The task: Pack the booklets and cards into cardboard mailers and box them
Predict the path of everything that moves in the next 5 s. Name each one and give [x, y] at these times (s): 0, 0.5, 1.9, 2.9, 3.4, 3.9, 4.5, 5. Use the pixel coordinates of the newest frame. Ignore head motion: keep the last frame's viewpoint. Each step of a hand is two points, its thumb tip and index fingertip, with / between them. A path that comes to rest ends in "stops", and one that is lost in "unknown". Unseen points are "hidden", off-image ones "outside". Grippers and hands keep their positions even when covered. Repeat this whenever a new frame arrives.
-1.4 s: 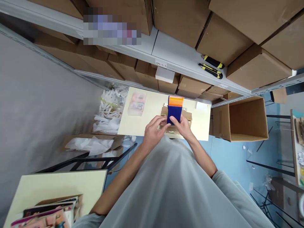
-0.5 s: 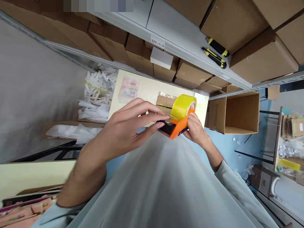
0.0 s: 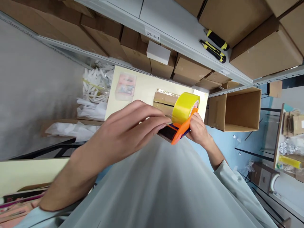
orange and blue tape dispenser: [181, 119] [183, 122] [173, 107] [172, 109] [202, 111] [202, 113] [196, 110] [187, 23]
left hand: [165, 128]/[168, 123] [168, 134]/[173, 131] [148, 101]/[146, 103] [156, 103]/[154, 103] [155, 104]/[153, 103] [156, 104]/[155, 103] [155, 103]/[151, 102] [193, 53]/[197, 33]
right hand: [180, 126]/[179, 126] [182, 129]/[182, 129] [172, 110]/[176, 112] [170, 112]/[176, 112] [204, 115]/[207, 118] [202, 117]/[206, 117] [195, 113]/[196, 114] [192, 37]/[192, 29]

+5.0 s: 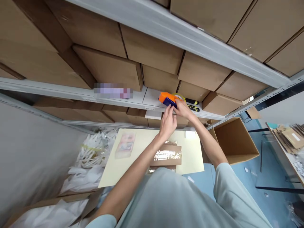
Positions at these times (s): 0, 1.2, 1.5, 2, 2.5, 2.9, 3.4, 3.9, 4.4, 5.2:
small brown cardboard box: [166, 156] [167, 155] [167, 154] [164, 148] [165, 146] [166, 152] [168, 149] [168, 147] [166, 147] [166, 147]
left hand: [175, 116]/[175, 106] [160, 154]/[152, 150] [154, 155]/[152, 150] [148, 163]/[148, 160] [146, 145]/[148, 142] [149, 153]/[148, 154] [158, 153]/[150, 143] [146, 152]/[144, 151] [138, 150]/[136, 150] [122, 153]/[122, 149]
right hand: [173, 107]/[173, 103] [179, 153]/[180, 149] [181, 153]/[182, 151] [176, 158]/[178, 157] unknown

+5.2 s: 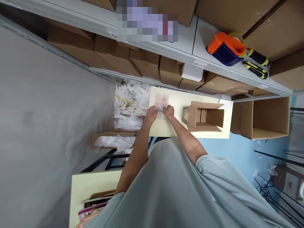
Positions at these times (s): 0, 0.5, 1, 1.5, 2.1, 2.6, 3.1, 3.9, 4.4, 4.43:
pink cards in translucent sleeve: [161, 105] [177, 116] [220, 121] [213, 120] [222, 117] [220, 113] [204, 117] [207, 117] stops
left hand: [157, 110]/[156, 106] [168, 115]/[164, 112] [216, 116]/[221, 114] [207, 120]/[206, 112] [225, 115]/[214, 113] [215, 112]/[213, 113] [195, 118]/[196, 115] [197, 128]/[192, 116] [191, 119]/[188, 102] [191, 119]/[190, 102]
right hand: [164, 108]/[165, 107] [182, 121]/[180, 121] [223, 117]/[216, 113] [214, 116]/[210, 116] [230, 118]/[221, 113] [224, 118]/[221, 116] [223, 120]/[219, 118] [213, 125]/[211, 119] [211, 119]/[217, 106] [211, 118]/[217, 105]

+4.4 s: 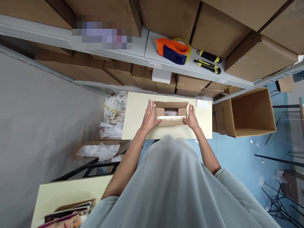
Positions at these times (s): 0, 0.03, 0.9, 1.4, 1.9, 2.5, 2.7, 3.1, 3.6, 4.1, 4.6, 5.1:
orange and blue tape dispenser: [174, 51] [174, 51] [174, 51] [171, 48] [173, 86] [169, 118] [167, 121] [170, 121] [177, 121] [177, 119] [166, 116] [164, 115]
left hand: [162, 119]/[154, 101] [162, 119]/[156, 101] [157, 115]/[158, 114] [163, 59]/[168, 56] [164, 104]/[163, 100] [157, 121]/[155, 113] [153, 119]/[152, 110] [156, 124]/[157, 122] [151, 135]/[158, 129] [140, 125]/[142, 125] [146, 117]/[147, 117] [153, 115]/[153, 115]
right hand: [184, 118]/[188, 105] [184, 117]/[188, 103] [184, 116]/[182, 116] [175, 60]/[176, 49] [168, 92]/[170, 88] [165, 126]/[166, 120] [165, 133]/[168, 126] [170, 133]/[171, 126] [177, 129]/[175, 126] [179, 128]/[181, 124] [165, 120]/[173, 118] [162, 120]/[169, 118]

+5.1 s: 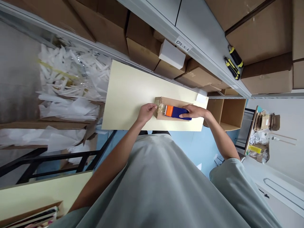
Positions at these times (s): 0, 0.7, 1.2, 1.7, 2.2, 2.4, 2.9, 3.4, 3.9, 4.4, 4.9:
orange and blue tape dispenser: [178, 113] [190, 113] [209, 114] [201, 114] [216, 92] [227, 55] [219, 44] [219, 44] [219, 44] [219, 44] [217, 41]
small brown cardboard box: [173, 109] [173, 109] [173, 109] [173, 109] [173, 109] [173, 109] [173, 109] [171, 110] [172, 111] [170, 103] [170, 106]
left hand: [157, 107]/[154, 105] [163, 107]/[159, 107] [168, 100]/[162, 105] [163, 106]/[160, 109] [209, 102]/[210, 94] [221, 84]/[229, 70] [172, 98]/[168, 87] [168, 109]/[158, 105] [159, 109]/[157, 104] [150, 114]/[151, 111] [191, 75]/[199, 58]
right hand: [178, 118]/[182, 116] [188, 119]/[192, 117] [209, 118]/[209, 118] [196, 119]/[196, 117] [216, 99]/[215, 93] [224, 69]/[227, 58] [216, 72]/[222, 59] [182, 111]/[185, 107] [189, 112]/[187, 110] [182, 121]/[180, 119] [216, 53]/[222, 42]

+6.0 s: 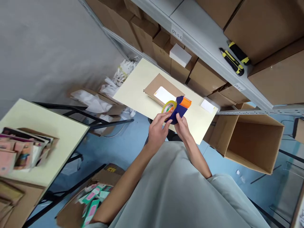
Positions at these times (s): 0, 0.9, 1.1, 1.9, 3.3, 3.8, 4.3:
orange and blue tape dispenser: [176, 110] [179, 129] [181, 129] [189, 121] [176, 124] [201, 120] [183, 114]
small brown cardboard box: [163, 92] [163, 92] [163, 92] [163, 92] [167, 94] [168, 95] [169, 100]
left hand: [171, 119]/[172, 115] [166, 135]/[170, 134] [167, 137]/[171, 137] [156, 116]/[156, 117] [166, 105]/[162, 101] [167, 107]/[162, 102] [160, 106]/[157, 97]
right hand: [177, 113]/[170, 113] [179, 140]/[179, 135] [180, 140]/[180, 135] [186, 127]/[191, 126] [173, 129]/[176, 128] [197, 125]/[201, 123] [185, 118]/[184, 117]

